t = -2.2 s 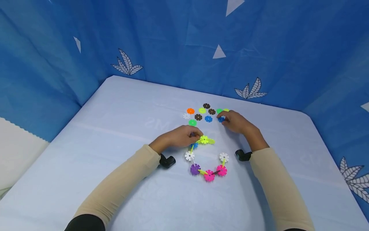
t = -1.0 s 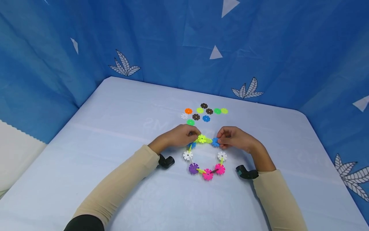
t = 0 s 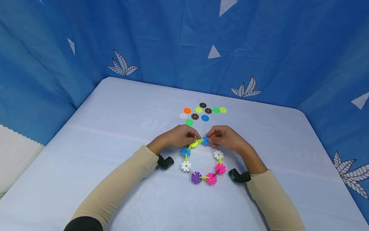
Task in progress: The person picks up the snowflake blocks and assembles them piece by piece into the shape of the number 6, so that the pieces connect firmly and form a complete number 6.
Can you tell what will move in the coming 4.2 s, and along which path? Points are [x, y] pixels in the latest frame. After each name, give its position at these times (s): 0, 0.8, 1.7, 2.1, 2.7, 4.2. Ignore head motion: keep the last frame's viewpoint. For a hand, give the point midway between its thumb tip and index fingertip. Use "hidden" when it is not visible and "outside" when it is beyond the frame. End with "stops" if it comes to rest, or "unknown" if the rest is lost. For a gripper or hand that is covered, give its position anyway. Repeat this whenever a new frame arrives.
multicolored snowflake block assembly: [203, 161] [202, 158] [203, 148] stops
blue snowflake block: [206, 141] [204, 139] [199, 128] stops
blue snowflake block: [205, 118] [205, 118] [205, 118] [207, 122] [206, 130] [202, 131]
left hand: [197, 141] [197, 139] [192, 132] stops
right hand: [208, 140] [205, 137] [207, 120] [207, 123] [208, 133] [204, 133]

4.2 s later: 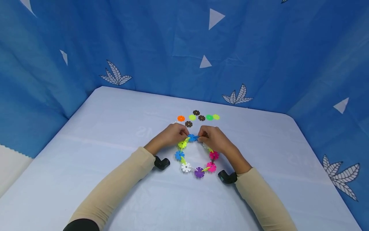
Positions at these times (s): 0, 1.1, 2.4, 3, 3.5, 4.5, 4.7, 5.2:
neon yellow snowflake block: [216, 117] [216, 117] [216, 117] [216, 118] [216, 120] [196, 136] stops
right hand: [198, 140] [206, 141] [204, 140] [212, 123] [217, 120] [197, 137] stops

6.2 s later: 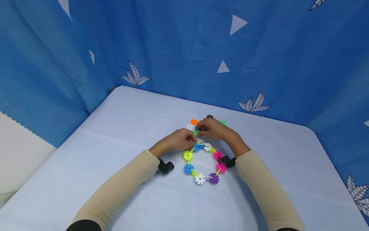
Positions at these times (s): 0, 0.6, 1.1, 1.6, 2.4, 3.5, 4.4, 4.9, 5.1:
green snowflake block: [195, 133] [203, 134] [203, 137] [203, 139] [203, 139] [203, 139] stops
brown snowflake block: [202, 128] [202, 128] [202, 128] [202, 128] [202, 128] [210, 136] [206, 137] stops
right hand: [197, 133] [205, 134] [206, 137] [204, 139] [202, 131] [210, 135] [208, 136] stops

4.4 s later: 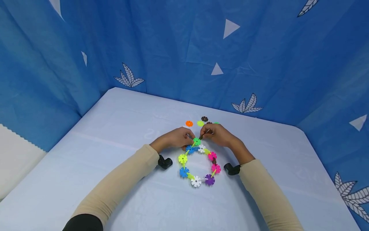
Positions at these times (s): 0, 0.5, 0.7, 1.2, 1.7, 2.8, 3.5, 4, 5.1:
white snowflake block: hidden hidden hidden hidden hidden hidden [191, 131] [198, 133] [197, 135]
right hand: [203, 137] [201, 138] [201, 139] [200, 139] [200, 140] [198, 137] [190, 132] [200, 132] [197, 134]

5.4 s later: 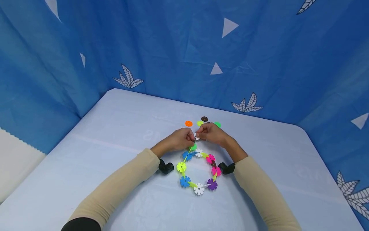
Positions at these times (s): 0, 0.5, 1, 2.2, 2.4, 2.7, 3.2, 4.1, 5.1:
neon yellow snowflake block: [200, 123] [200, 123] [201, 125] [202, 135] stops
orange snowflake block: [189, 123] [189, 123] [189, 123] [189, 123] [189, 123] [189, 123] [189, 123] [192, 125] [208, 135]
right hand: [196, 136] [198, 132] [200, 127] [202, 137] [201, 137] [201, 138] [200, 138] [192, 127] [209, 133]

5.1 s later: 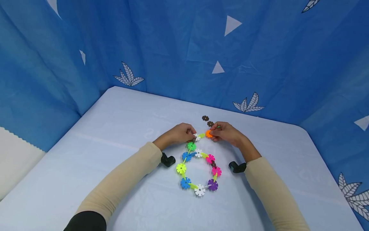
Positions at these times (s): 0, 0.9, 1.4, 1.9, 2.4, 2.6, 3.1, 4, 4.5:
orange snowflake block: [209, 134] [207, 136] [207, 136] [207, 136] [206, 136] [206, 136] [206, 136] [203, 135] [201, 135]
green snowflake block: [218, 123] [218, 123] [218, 123] [218, 123] [220, 132] [219, 134] [212, 137] [208, 135] [207, 135]
right hand: [210, 132] [207, 135] [207, 134] [221, 123] [220, 132] [219, 134] [213, 140] [208, 139] [207, 138]

